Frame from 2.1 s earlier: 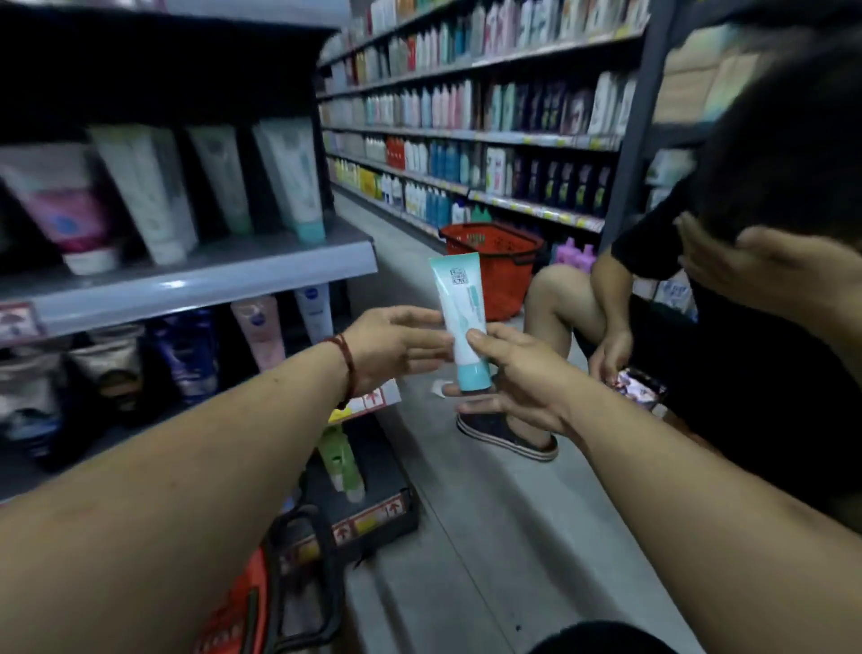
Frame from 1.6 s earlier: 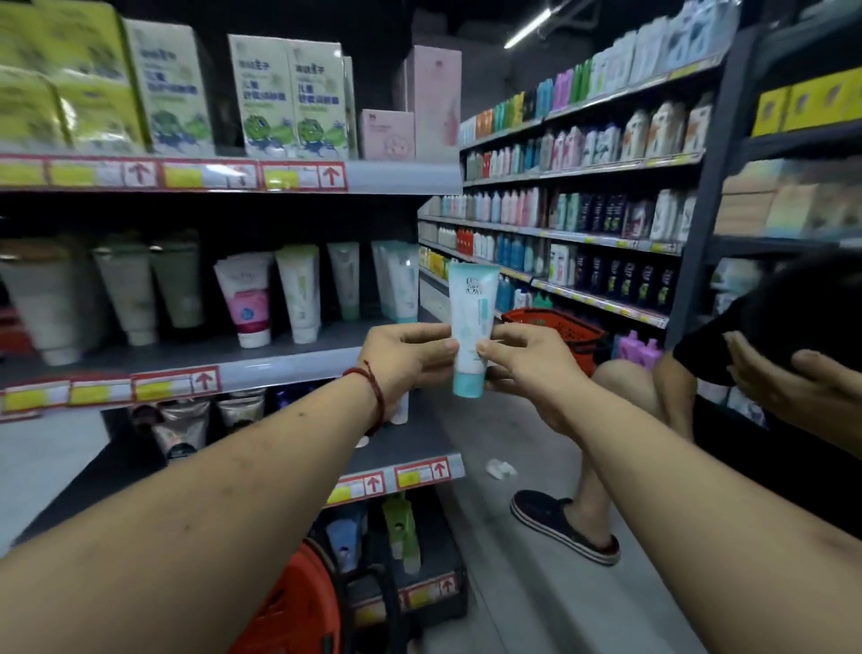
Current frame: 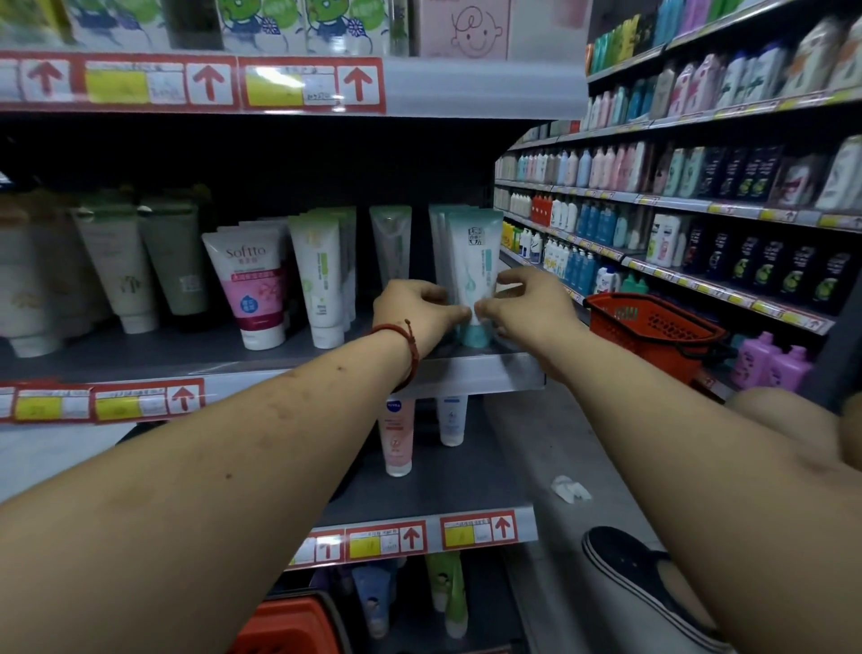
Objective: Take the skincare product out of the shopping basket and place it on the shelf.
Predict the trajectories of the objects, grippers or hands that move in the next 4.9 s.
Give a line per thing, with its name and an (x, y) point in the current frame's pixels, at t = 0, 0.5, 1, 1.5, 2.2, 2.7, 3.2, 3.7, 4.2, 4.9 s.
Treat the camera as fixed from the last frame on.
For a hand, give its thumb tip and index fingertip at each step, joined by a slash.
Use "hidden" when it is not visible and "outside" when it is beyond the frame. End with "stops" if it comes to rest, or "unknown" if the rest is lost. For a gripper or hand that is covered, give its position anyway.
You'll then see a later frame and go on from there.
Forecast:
left hand: (472, 312)/(449, 295) (464, 316)/(467, 300) (459, 322)/(461, 302) (462, 309)/(453, 305) (367, 371)/(352, 331) (77, 604)/(78, 534) (112, 480)/(126, 468) (144, 514)/(162, 485) (125, 443)/(183, 452) (127, 440)/(184, 445)
right hand: (476, 308)/(488, 282) (480, 316)/(470, 297) (475, 302)/(467, 302) (477, 307)/(482, 307) (438, 359)/(456, 306) (152, 620)/(209, 508) (207, 484)/(212, 470) (209, 514)/(198, 480) (211, 445)/(198, 447) (222, 438)/(214, 441)

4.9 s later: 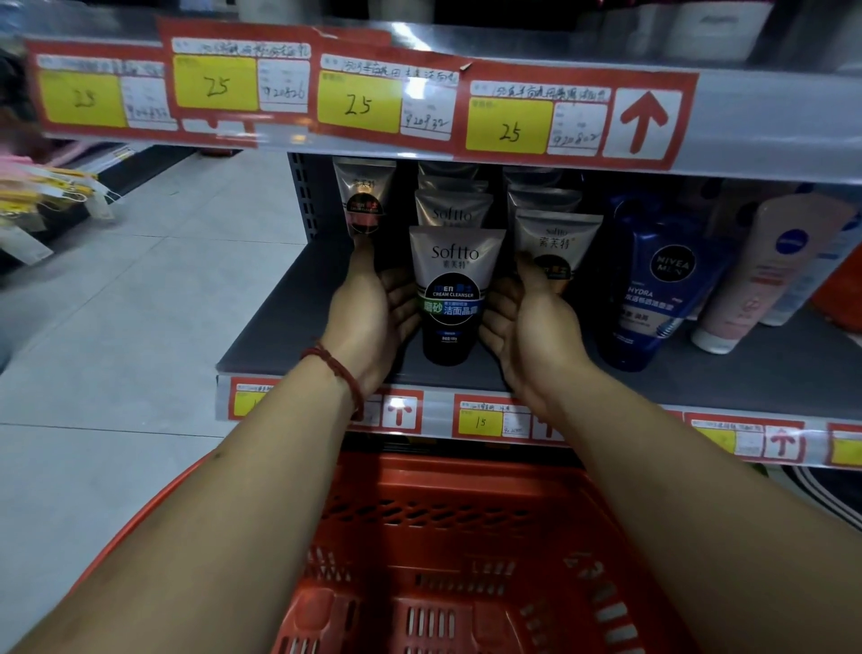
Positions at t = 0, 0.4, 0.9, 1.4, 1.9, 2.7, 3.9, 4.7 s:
left hand: (372, 237)/(422, 262) (374, 270)/(389, 270) (403, 343)/(403, 320) (435, 334)/(462, 307) (519, 329)/(519, 306) (502, 343)/(515, 295) (631, 347)/(606, 304) (585, 253)/(587, 287)
right hand: (511, 254)/(476, 261) (551, 295)/(531, 286) (566, 349)/(553, 321) (489, 351)/(472, 309) (600, 316)/(566, 312) (571, 335)/(561, 286) (700, 359)/(674, 320) (780, 247)/(692, 273)

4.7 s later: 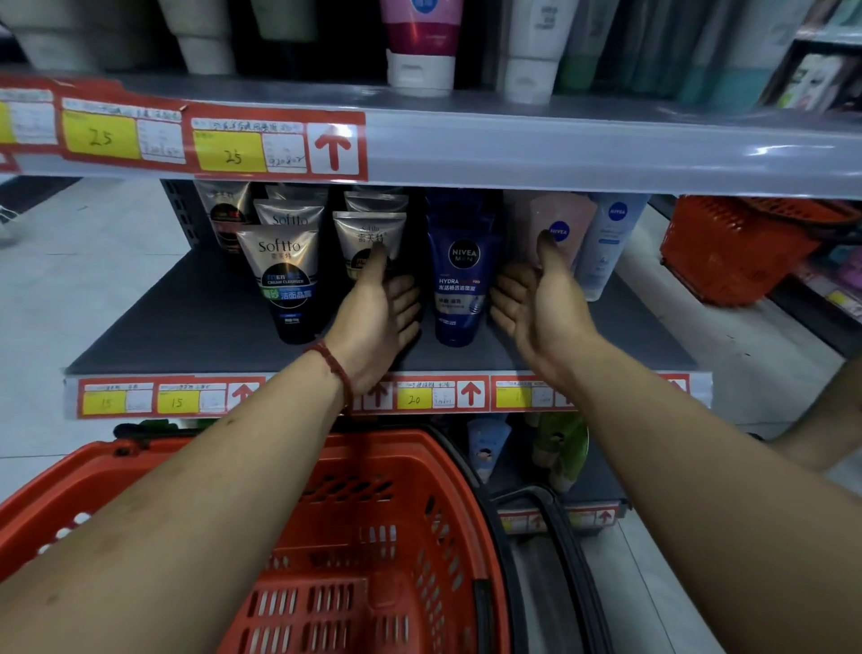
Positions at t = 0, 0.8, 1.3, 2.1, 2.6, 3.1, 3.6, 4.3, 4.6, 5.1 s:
left hand: (390, 248)/(419, 278) (391, 240)/(437, 266) (406, 288)/(412, 288) (560, 326)/(558, 301) (559, 326)/(558, 299) (572, 334)/(575, 305) (602, 320)/(596, 295) (594, 312)/(587, 282) (622, 302)/(619, 275) (772, 176)/(736, 120)
right hand: (534, 236)/(496, 260) (507, 248)/(474, 257) (532, 302)/(526, 290) (558, 316)/(546, 293) (553, 318)/(536, 284) (615, 297)/(609, 279) (606, 305)/(594, 283) (628, 302)/(616, 278) (661, 303)/(650, 272) outside

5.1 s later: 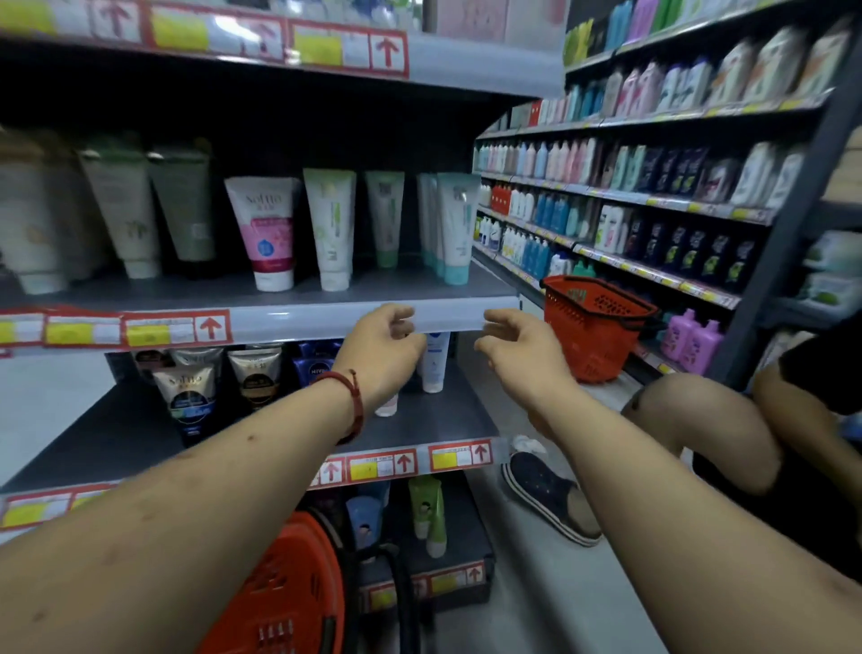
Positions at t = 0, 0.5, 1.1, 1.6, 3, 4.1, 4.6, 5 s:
left hand: (419, 333)/(413, 305) (434, 271)/(434, 247) (413, 191)/(420, 224) (402, 222)/(424, 241) (402, 188)/(438, 227) (408, 195)/(428, 236) (356, 225)/(369, 237) (309, 242)/(327, 244)
right hand: (479, 342)/(483, 309) (480, 272)/(488, 240) (497, 202)/(477, 219) (494, 205)/(459, 227) (491, 197)/(458, 229) (505, 214)/(483, 242) (454, 230)/(427, 253) (363, 218)/(350, 256)

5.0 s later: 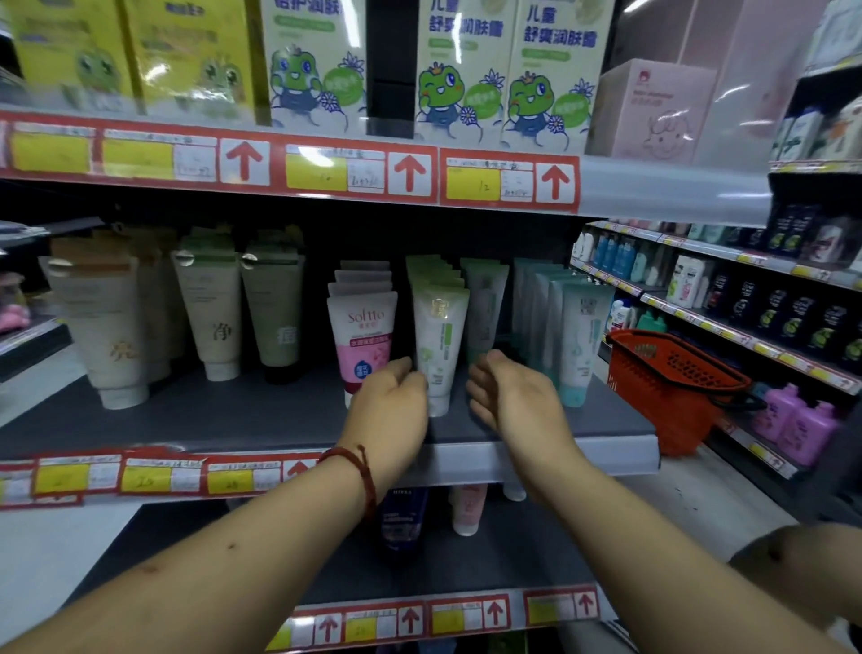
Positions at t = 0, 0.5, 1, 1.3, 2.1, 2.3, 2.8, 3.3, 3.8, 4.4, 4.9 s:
left hand: (418, 373)/(440, 378) (418, 341)/(446, 369) (402, 305)/(429, 335) (406, 291)/(425, 304) (399, 280)/(416, 286) (402, 278)/(416, 284) (403, 278)/(423, 295) (355, 379)/(362, 367) (330, 330)/(375, 371) (278, 330)/(305, 366) (226, 311)/(258, 343)
right hand: (484, 347)/(462, 387) (487, 333)/(463, 349) (490, 317)/(459, 343) (482, 289)/(453, 316) (479, 289)/(446, 307) (476, 288)/(447, 313) (502, 304)/(473, 325) (429, 394)/(410, 365) (376, 391)/(369, 363) (364, 381)/(355, 351) (273, 391)/(281, 375)

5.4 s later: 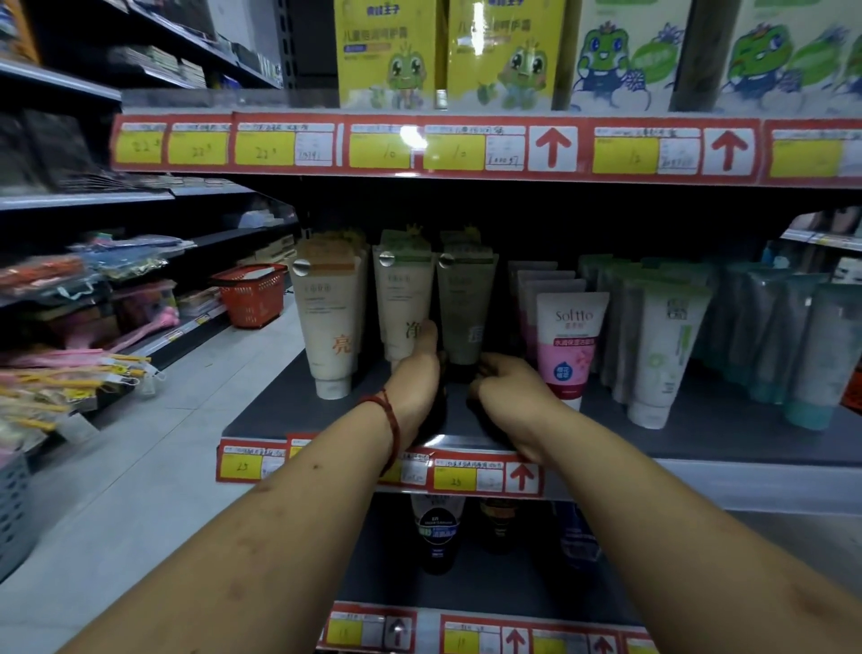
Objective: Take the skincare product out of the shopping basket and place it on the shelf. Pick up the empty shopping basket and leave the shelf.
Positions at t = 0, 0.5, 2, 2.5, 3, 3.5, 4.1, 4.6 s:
left hand: (438, 309)/(447, 344) (418, 341)/(419, 356) (383, 360)/(380, 361) (278, 346)/(297, 366) (281, 311)/(318, 355) (280, 531)/(252, 451) outside outside
right hand: (474, 391)/(454, 367) (464, 388)/(456, 373) (410, 384)/(408, 361) (375, 378)/(353, 369) (346, 380)/(338, 356) (336, 526)/(371, 429) outside outside

